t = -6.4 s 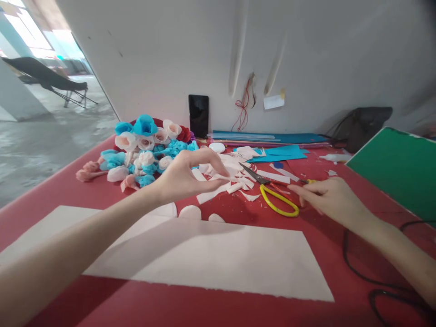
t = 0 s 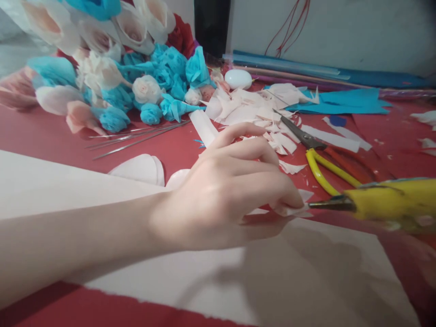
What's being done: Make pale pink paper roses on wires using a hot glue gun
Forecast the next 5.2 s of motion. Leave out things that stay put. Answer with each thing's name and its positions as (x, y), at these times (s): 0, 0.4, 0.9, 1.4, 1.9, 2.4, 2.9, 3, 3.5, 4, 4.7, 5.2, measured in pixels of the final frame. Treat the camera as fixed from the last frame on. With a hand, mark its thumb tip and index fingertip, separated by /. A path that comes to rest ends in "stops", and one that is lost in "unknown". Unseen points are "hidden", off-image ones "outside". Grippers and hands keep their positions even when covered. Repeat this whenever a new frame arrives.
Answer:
pale pink paper rosebud on wire: (294, 210) (296, 209) (289, 206) (286, 197) (287, 197) (290, 198) (290, 201) (290, 201) (290, 205) (289, 209) (293, 212) (293, 202)
left hand: (280, 197)/(293, 212) (285, 196)/(292, 212) (289, 204)/(287, 208) (282, 196)/(293, 200) (293, 204)/(292, 199) (289, 204)/(291, 206) (297, 210)/(288, 212) (293, 210)/(287, 216) (283, 202)/(295, 219) (283, 206)/(293, 221) (283, 205)/(292, 221) (281, 201)/(294, 213)

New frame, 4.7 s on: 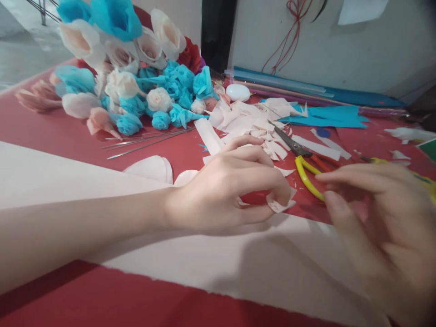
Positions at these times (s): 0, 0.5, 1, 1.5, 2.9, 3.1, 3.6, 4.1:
pale pink paper rosebud on wire: (280, 203) (280, 196) (322, 186) hidden hidden hidden (347, 198) (337, 182)
left hand: (273, 199)/(279, 211) (271, 196)/(280, 204) (330, 223)/(332, 129) unknown
right hand: (330, 195)/(320, 186) (301, 203)/(293, 200) (342, 211)/(314, 224) unknown

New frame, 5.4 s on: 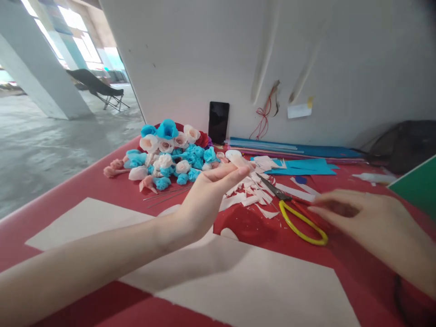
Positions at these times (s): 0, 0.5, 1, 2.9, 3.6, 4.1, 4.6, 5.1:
pale pink paper rosebud on wire: (238, 161) (257, 183) (250, 171) (279, 213) (280, 222) (276, 215) (270, 207) (269, 211)
left hand: (248, 166)/(250, 186) (267, 190)/(271, 208) (259, 175)/(262, 192) (292, 236)/(306, 242) (296, 247)/(310, 253) (291, 235)/(306, 250) (286, 223)/(291, 238) (287, 231)/(290, 235)
right hand: (313, 200)/(309, 199) (255, 201)/(248, 195) (268, 216)/(273, 233) (302, 238)/(293, 238) (298, 240)/(295, 246) unknown

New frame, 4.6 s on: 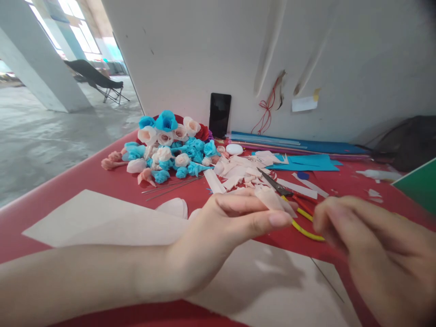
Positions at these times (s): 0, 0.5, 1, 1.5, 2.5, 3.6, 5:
pale pink paper rosebud on wire: (272, 201) (271, 205) (272, 209) (272, 210) (268, 211) (243, 183) (237, 161)
left hand: (290, 218)/(295, 234) (291, 226)/(294, 230) (295, 232)/(293, 232) (286, 228)/(294, 223) (282, 221)/(280, 222) (253, 189)/(252, 189) (248, 160)/(244, 167)

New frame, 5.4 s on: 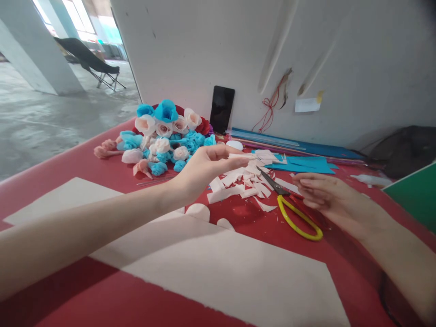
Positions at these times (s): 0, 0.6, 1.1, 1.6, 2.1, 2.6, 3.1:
pale pink paper rosebud on wire: (240, 158) (240, 159) (241, 160) (241, 161) (242, 166) (251, 207) (253, 211)
left hand: (252, 159)/(246, 164) (251, 161)/(243, 166) (250, 162)/(245, 166) (251, 163)/(246, 168) (254, 169)/(248, 175) (261, 212)/(257, 213) (261, 216)/(258, 218)
right hand: (298, 180)/(297, 181) (292, 179)/(293, 183) (291, 184)/(298, 182) (288, 182)/(292, 166) (288, 184)/(292, 165) (306, 176)/(307, 170) (265, 217)/(261, 216)

